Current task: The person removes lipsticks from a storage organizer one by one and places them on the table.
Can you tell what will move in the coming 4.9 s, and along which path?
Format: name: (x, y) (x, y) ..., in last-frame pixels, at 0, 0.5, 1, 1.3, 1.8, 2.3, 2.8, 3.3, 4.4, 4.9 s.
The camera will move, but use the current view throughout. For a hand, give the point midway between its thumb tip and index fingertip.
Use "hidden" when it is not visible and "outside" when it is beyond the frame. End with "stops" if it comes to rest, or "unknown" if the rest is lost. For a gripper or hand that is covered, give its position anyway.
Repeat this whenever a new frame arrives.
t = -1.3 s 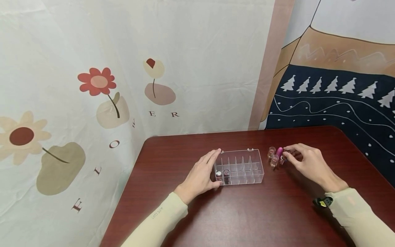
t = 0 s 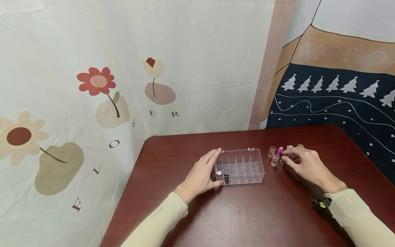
right hand: (278, 158) (277, 157) (279, 155) (279, 154) (275, 153) (267, 154) (258, 156) (247, 160) (220, 172) (217, 173)

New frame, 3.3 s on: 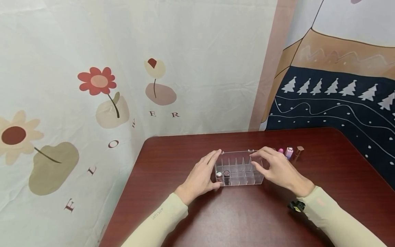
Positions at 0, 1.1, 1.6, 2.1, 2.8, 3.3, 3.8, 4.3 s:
black lipstick: (227, 178) (227, 178) (227, 178) (227, 179) (228, 179) (230, 175) (233, 171) (242, 167)
right hand: (247, 161) (220, 173) (218, 174) (218, 175) (219, 176) (224, 172) (228, 167) (237, 164)

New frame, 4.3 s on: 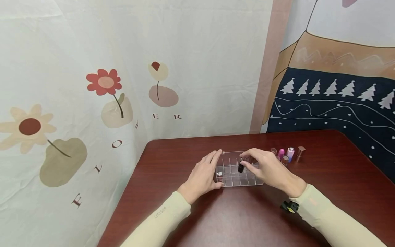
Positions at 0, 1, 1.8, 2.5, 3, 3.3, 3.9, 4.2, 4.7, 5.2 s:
black lipstick: (241, 166) (258, 158) (269, 154) (281, 151) (291, 149) (294, 150) (292, 158) (292, 159) stops
right hand: (237, 162) (255, 153) (267, 148) (280, 146) (291, 143) (294, 143) (290, 150) (289, 153) (288, 156) (289, 157)

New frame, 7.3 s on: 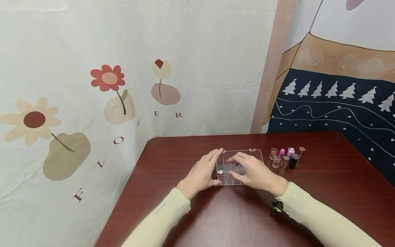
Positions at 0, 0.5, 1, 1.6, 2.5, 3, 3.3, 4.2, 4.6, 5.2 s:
silver-topped lipstick: (220, 175) (220, 175) (221, 175) (221, 175) (222, 170) (228, 166) (233, 165) (255, 160) (267, 156) (288, 153)
right hand: (223, 168) (215, 173) (214, 174) (215, 174) (218, 167) (223, 161) (228, 160) (251, 155) (263, 152) (286, 147)

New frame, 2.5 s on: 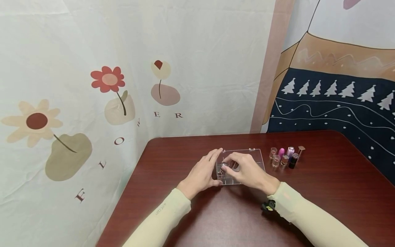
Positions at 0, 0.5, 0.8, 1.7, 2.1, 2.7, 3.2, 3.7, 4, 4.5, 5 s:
silver-topped lipstick: (222, 169) (227, 166) (233, 164) (254, 159) (266, 156) (287, 152) (299, 149) (305, 149) (306, 153) (305, 159) (304, 161)
right hand: (217, 166) (223, 161) (228, 160) (250, 154) (263, 152) (285, 146) (300, 143) (307, 144) (305, 147) (302, 154) (301, 156)

